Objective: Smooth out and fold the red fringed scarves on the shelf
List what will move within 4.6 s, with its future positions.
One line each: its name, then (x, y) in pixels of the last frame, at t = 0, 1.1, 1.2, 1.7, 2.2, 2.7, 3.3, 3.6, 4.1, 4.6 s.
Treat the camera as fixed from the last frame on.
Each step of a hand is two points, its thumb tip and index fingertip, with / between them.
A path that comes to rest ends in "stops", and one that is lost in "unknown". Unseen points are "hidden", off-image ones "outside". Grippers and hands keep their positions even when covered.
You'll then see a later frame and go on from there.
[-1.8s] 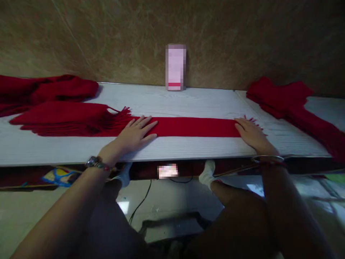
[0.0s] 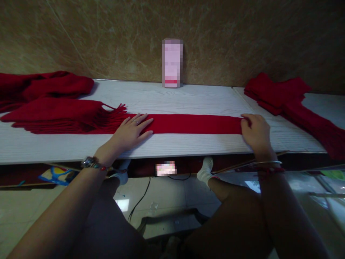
red fringed scarf: (143, 123) (143, 123) (143, 123) (143, 123) (143, 123) (143, 124) (143, 124) (143, 124) (130, 124) (134, 124)
left hand: (151, 130)/(152, 119) (151, 130)/(152, 120) (152, 130)/(152, 120) (152, 130)/(152, 120) (151, 130)/(152, 120) (151, 130)/(152, 120) (151, 130)/(152, 120) (151, 131)/(152, 121) (89, 108)/(99, 96) (41, 114)/(12, 95)
right hand: (242, 121)/(236, 117) (255, 128)/(252, 126) (255, 126)/(254, 122) (253, 130)/(252, 128) (249, 132)/(247, 129) (228, 120)/(223, 117) (224, 117)/(222, 110) (212, 124)/(209, 117) (188, 117)/(184, 110) (94, 124)/(79, 107)

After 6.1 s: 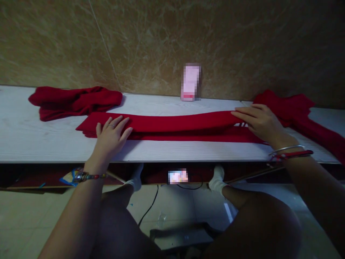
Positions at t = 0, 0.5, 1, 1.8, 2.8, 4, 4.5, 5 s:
red fringed scarf: (164, 127) (180, 127) (183, 124) (178, 129) (154, 130) (146, 130) (150, 130) (149, 130)
left hand: (129, 127)/(130, 118) (131, 127)/(107, 111) (122, 126)/(107, 112) (144, 131)/(147, 123) (139, 133)/(144, 126) (174, 143)/(175, 131) (181, 142)/(180, 132) (178, 129)/(177, 125)
right hand: (245, 119)/(228, 116) (266, 105)/(252, 99) (274, 117)/(262, 107) (254, 138)/(242, 131) (232, 139)/(218, 134) (241, 132)/(230, 126) (238, 133)/(232, 123) (222, 137)/(217, 127)

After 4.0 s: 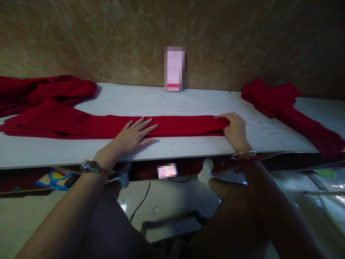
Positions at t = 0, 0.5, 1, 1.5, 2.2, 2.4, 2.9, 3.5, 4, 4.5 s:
left hand: (154, 139)/(157, 126) (161, 138)/(162, 127) (157, 124)/(158, 119) (159, 126)/(160, 122) (168, 141)/(169, 127) stops
right hand: (226, 125)/(215, 118) (222, 126)/(216, 115) (206, 130)/(201, 120) (230, 129)/(219, 116) (203, 119)/(200, 117) (205, 122)/(207, 122) (211, 122)/(221, 125) (214, 132)/(208, 133) (205, 130)/(203, 124) (217, 119)/(218, 113)

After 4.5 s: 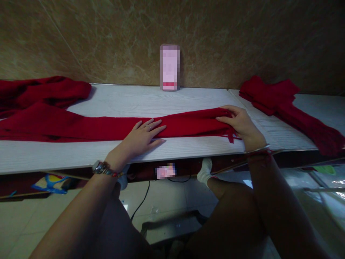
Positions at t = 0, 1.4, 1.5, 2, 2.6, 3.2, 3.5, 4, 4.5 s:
right hand: (214, 118)/(215, 112) (219, 123)/(217, 121) (224, 122)/(221, 120) (226, 123)/(219, 123) (235, 124)/(228, 123) (237, 123)/(231, 119) (223, 125)/(216, 122) (222, 128)/(219, 127) (219, 130)/(213, 126)

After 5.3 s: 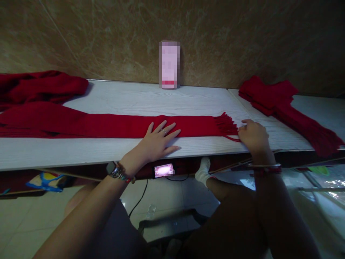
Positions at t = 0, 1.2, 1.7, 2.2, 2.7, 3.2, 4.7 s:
red fringed scarf: (120, 125) (123, 125) (148, 124) (148, 123) (147, 122) (148, 123) (144, 123)
left hand: (178, 146)/(179, 131) (161, 135)/(158, 120) (151, 129)/(155, 120) (142, 127)/(152, 119) (137, 124)/(151, 115) (133, 129)/(150, 121) (155, 125)/(153, 116)
right hand: (241, 127)/(239, 123) (214, 124)/(209, 117) (218, 124)/(213, 115) (211, 132)/(197, 123) (231, 129)/(215, 118) (229, 132)/(213, 122) (238, 124)/(233, 119)

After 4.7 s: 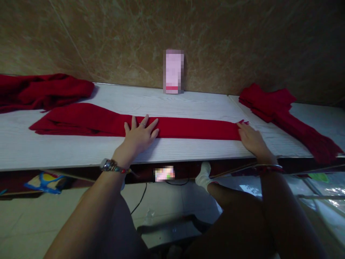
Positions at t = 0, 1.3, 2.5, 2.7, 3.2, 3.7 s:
red fringed scarf: (148, 127) (152, 127) (182, 128) (185, 128) (191, 129) (193, 129)
right hand: (239, 130)/(234, 125) (246, 122)/(239, 122) (211, 130)/(202, 123) (210, 127)/(202, 121) (165, 138)/(159, 128) (166, 138)/(160, 128)

